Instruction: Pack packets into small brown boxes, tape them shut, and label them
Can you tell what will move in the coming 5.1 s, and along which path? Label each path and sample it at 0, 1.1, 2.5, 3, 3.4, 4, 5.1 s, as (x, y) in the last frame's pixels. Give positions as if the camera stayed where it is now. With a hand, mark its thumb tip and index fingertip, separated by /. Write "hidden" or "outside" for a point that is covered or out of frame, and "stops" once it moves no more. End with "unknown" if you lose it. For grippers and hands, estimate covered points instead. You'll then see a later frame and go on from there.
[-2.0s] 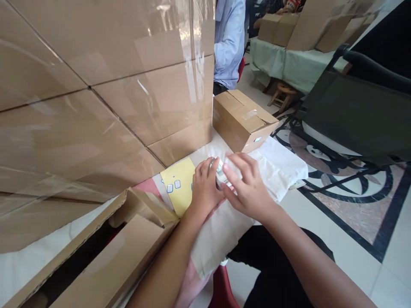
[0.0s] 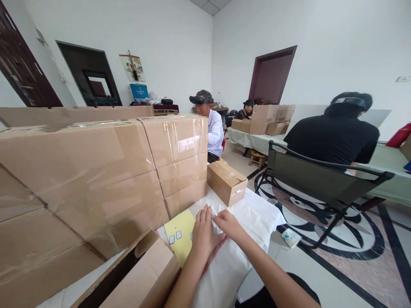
right hand: (214, 215)/(216, 223) (216, 217)/(220, 225) (225, 226)/(227, 237) (226, 227)/(228, 237) (226, 228)/(227, 239) (226, 237)/(228, 241) (225, 234)/(228, 241)

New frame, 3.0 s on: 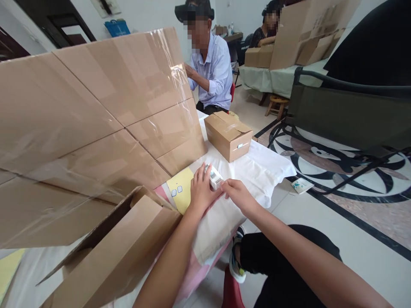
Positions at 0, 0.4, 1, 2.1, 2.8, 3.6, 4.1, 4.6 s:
yellow sheet with blue-edged labels: (181, 188) (181, 188) (181, 188) (181, 188) (190, 191) stops
right hand: (221, 183)/(224, 191) (221, 184)/(223, 193) (224, 191)/(224, 194) (222, 188)/(224, 195) (221, 191)/(225, 196) (224, 192)/(226, 195) (228, 195)/(228, 199) (229, 196)/(230, 199)

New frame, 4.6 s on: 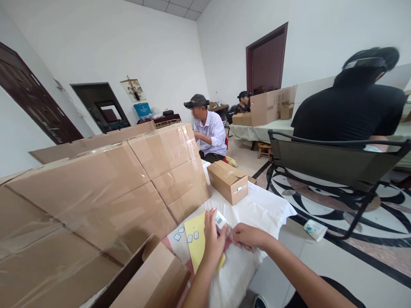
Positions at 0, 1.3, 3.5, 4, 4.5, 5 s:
small brown cardboard box: (151, 278) (151, 278) (151, 278) outside outside outside
strip of clear tape: (230, 233) (228, 233) (151, 232) (123, 272) (118, 276) (129, 274)
right hand: (236, 242)/(238, 245) (236, 242)/(234, 243) (150, 238)/(151, 234) (114, 275)/(134, 270) (110, 278)/(122, 267) (124, 283)/(131, 245)

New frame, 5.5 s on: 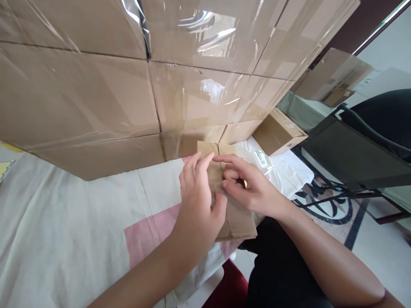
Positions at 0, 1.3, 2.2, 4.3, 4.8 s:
small brown cardboard box: (226, 195) (228, 186) (221, 188) (365, 181) (314, 150)
strip of clear tape: (218, 178) (224, 178) (216, 180) (377, 158) hidden
left hand: (213, 190)/(213, 155) (212, 179)/(208, 152) (214, 178)/(207, 156) (180, 172)/(195, 166) (182, 170)/(199, 170)
right hand: (224, 184)/(211, 162) (227, 177)/(238, 145) unknown

